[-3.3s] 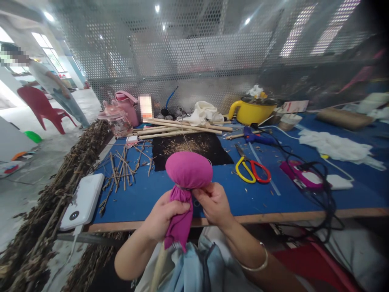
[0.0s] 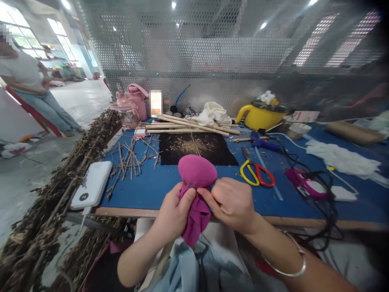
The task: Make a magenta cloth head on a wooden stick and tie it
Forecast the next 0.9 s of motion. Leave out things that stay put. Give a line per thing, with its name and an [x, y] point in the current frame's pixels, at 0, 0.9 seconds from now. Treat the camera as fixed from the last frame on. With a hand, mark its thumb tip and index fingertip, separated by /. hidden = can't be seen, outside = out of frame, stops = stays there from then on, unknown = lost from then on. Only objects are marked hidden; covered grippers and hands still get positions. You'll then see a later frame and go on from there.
magenta cloth head on wooden stick: [196, 187] [194, 217]
thin twine string: [201, 187] [190, 192]
left hand: [194, 187]/[196, 195] [197, 197]/[197, 204]
right hand: [200, 189]/[216, 206] [191, 181]/[205, 186]

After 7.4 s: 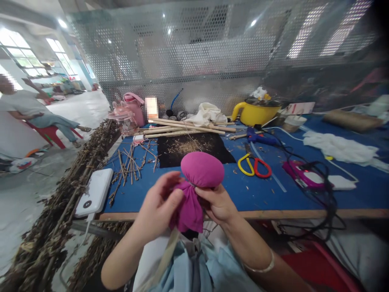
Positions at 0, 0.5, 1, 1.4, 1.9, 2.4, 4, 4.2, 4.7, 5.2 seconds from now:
magenta cloth head on wooden stick: [195, 185] [192, 182] [197, 183] [190, 183] [187, 186] [181, 181] [193, 199] [202, 184] [192, 179] [180, 178]
thin twine string: [198, 187] [212, 178] [206, 187] [213, 178] [203, 190] [210, 172] [213, 232] [213, 231] [194, 184] [202, 218]
left hand: [177, 187]/[177, 175] [192, 201]/[193, 198] [182, 189]/[178, 183] [191, 201]/[191, 185] [192, 198]/[192, 196] [190, 195]/[185, 201] unknown
right hand: [193, 189]/[195, 180] [186, 195]/[185, 186] [191, 191]/[188, 181] [184, 194]/[182, 192] [186, 198]/[186, 197] [189, 191]/[199, 194] [197, 205]/[197, 200] [206, 190]/[208, 186] [192, 183]/[195, 188] [181, 183]/[182, 180]

